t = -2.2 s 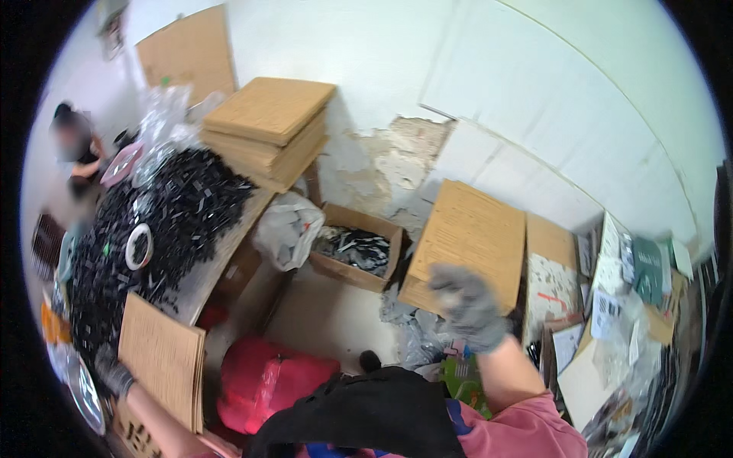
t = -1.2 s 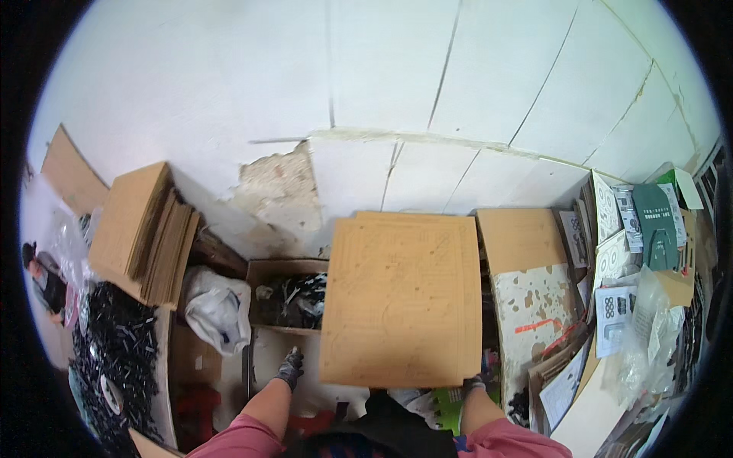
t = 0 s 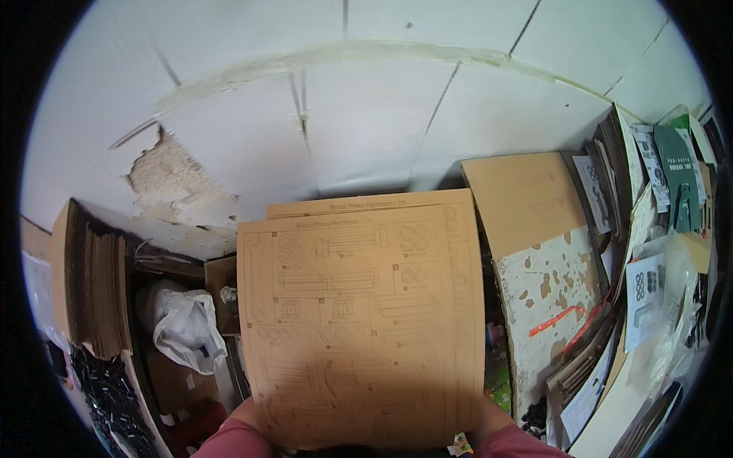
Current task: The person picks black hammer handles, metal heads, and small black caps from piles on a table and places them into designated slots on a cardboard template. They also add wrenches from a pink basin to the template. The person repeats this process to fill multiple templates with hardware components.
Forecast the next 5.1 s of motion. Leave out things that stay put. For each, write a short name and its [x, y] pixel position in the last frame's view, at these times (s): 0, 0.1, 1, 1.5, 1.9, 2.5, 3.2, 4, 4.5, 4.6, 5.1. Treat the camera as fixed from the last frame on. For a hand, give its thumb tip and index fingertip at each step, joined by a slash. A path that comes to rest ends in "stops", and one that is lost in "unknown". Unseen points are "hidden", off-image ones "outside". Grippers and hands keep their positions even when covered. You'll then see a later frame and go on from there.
right hand: [461, 351]/[460, 349] [464, 348]/[461, 347] [233, 289]/[235, 272] [47, 164]/[56, 169] unknown

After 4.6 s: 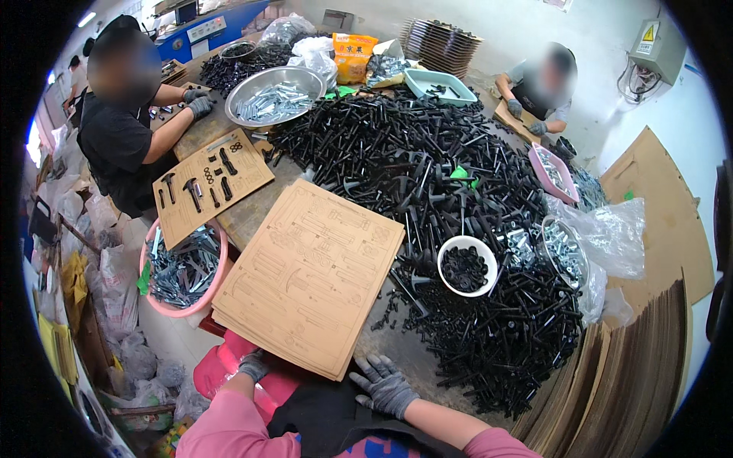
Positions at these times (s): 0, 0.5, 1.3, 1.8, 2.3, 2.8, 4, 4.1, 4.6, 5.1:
red cushioned stool: [250, 376] [235, 376] [224, 343] [217, 316] [217, 316] [217, 316] hidden hidden hidden hidden
long black bolt: hidden hidden hidden hidden hidden hidden hidden hidden [469, 374] [450, 380]
left hand: [273, 365]/[267, 347] [255, 354]/[246, 337] [212, 332]/[217, 329] [273, 257]/[273, 223] [272, 259]/[281, 239] [246, 230]/[251, 217] [444, 354]/[459, 338] [448, 346]/[460, 339] [448, 348]/[450, 338] [433, 352]/[437, 346]
right hand: [360, 397]/[355, 374] [365, 399]/[358, 381] [380, 357]/[384, 347] [379, 332]/[403, 321] [372, 330]/[387, 324] [443, 333]/[465, 323] [459, 372]/[473, 369] [452, 366]/[466, 362] [463, 383]/[472, 382] [447, 384]/[455, 383]

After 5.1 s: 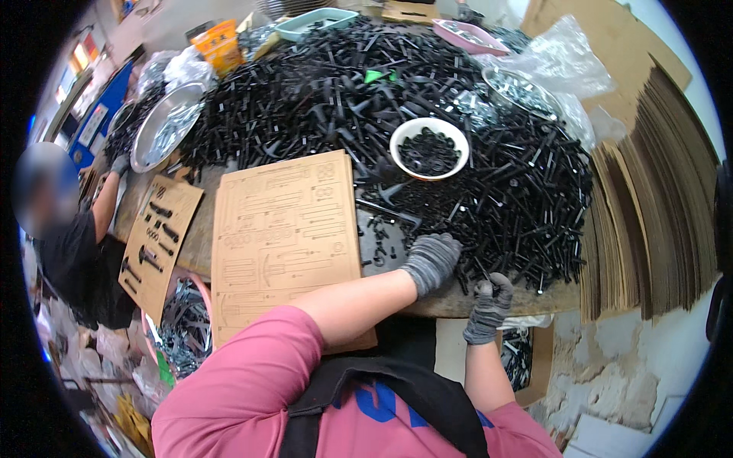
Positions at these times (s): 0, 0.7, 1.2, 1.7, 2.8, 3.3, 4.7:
pair of black bolts: hidden hidden hidden [414, 233] [323, 209] [323, 208] [313, 213]
thin black bolt: hidden hidden hidden hidden [337, 224] [336, 225] [320, 231]
long black bolt: [486, 276] [487, 268] [486, 268] [485, 282] [394, 243] [400, 263] [393, 264]
left hand: [449, 257]/[449, 249] [450, 275]/[456, 267] [442, 264]/[438, 255] [393, 240]/[393, 232] [315, 215]/[319, 202] [323, 231]/[323, 222] [306, 238]/[307, 220]
right hand: [486, 281]/[492, 275] [490, 278]/[497, 271] [491, 277]/[497, 270] [496, 277]/[501, 270] [391, 268]/[389, 259] [395, 291]/[395, 282] [388, 289]/[392, 280]

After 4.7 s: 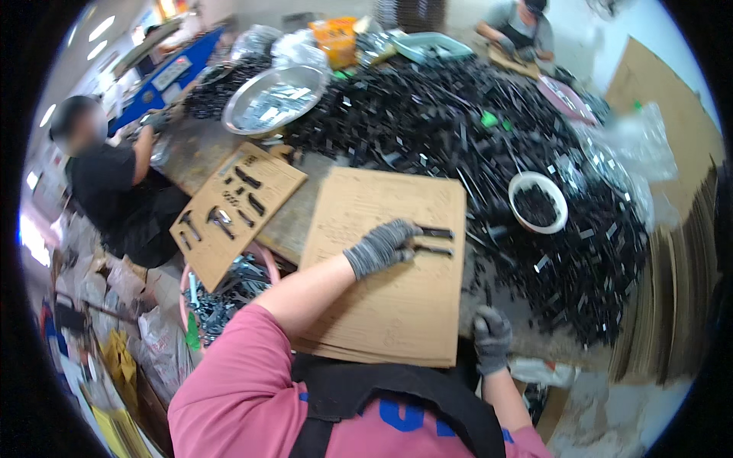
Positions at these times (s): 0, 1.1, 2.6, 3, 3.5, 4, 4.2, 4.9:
long black bolt: [488, 298] hidden hidden hidden [341, 318] [352, 332] stops
left hand: [412, 252]/[418, 236] [357, 287]/[344, 259] [323, 294]/[314, 262] [316, 293]/[308, 263] [313, 299]/[314, 276] [331, 335]/[334, 323] [331, 335]/[335, 324] [379, 251]/[379, 224]
right hand: [477, 319]/[482, 312] [457, 298]/[471, 276] [465, 309]/[483, 285] [498, 304]/[500, 294] [346, 326]/[351, 317] [381, 339]/[383, 332] [381, 338]/[382, 332] [550, 219]/[552, 211]

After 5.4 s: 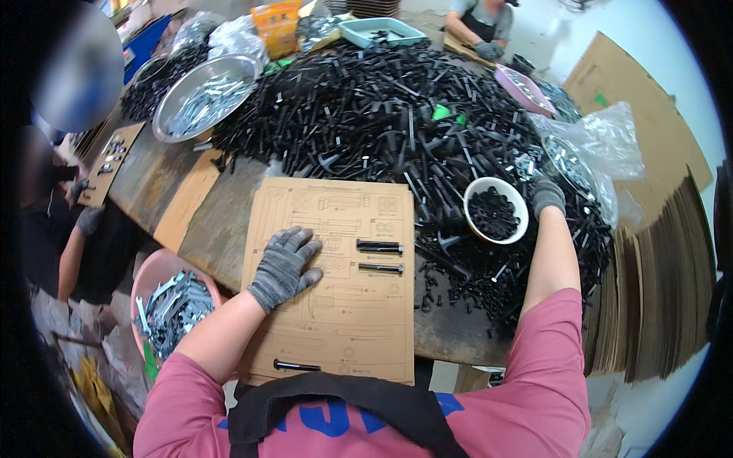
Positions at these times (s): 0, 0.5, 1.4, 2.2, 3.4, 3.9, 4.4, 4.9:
white bowl of black washers: [495, 211] [495, 211] [495, 211] [495, 211] [504, 318] [484, 325] stops
silver metal sleeve: hidden [519, 166] [346, 288] stops
right hand: [536, 180]/[536, 177] [526, 165]/[530, 157] [392, 267]/[392, 258] [436, 187]/[437, 181] [522, 330]/[521, 325] [501, 337]/[502, 332] [519, 285]/[531, 270] [443, 191]/[447, 186]

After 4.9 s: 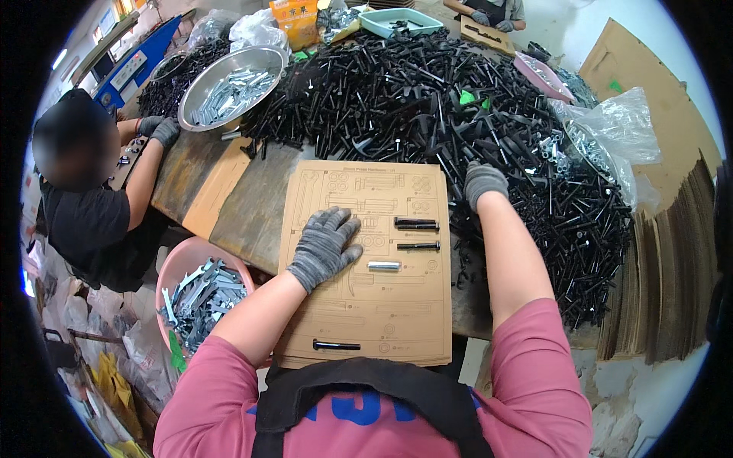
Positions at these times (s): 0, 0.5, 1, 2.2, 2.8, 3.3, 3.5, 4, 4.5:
black hammer-shaped T-bolt: hidden [483, 183] [424, 262] [389, 280] [382, 284] stops
black hammer-shaped T-bolt: hidden [488, 185] [443, 257] [464, 290] [354, 291] [324, 320] [325, 319] [348, 322] hidden
left hand: [357, 249]/[354, 221] [352, 242]/[353, 217] [394, 298]/[397, 281] [375, 266]/[372, 257] [327, 296]/[332, 263] [293, 321]/[301, 307] [293, 321]/[302, 307] [379, 300]/[390, 273] [463, 287]/[467, 273]
right hand: [473, 173]/[477, 169] [477, 194]/[476, 185] [429, 273]/[416, 241] [477, 268]/[451, 264] [389, 288]/[379, 278] [370, 326]/[370, 313] [370, 326]/[370, 313] [493, 268]/[495, 256] [540, 300]/[549, 290]

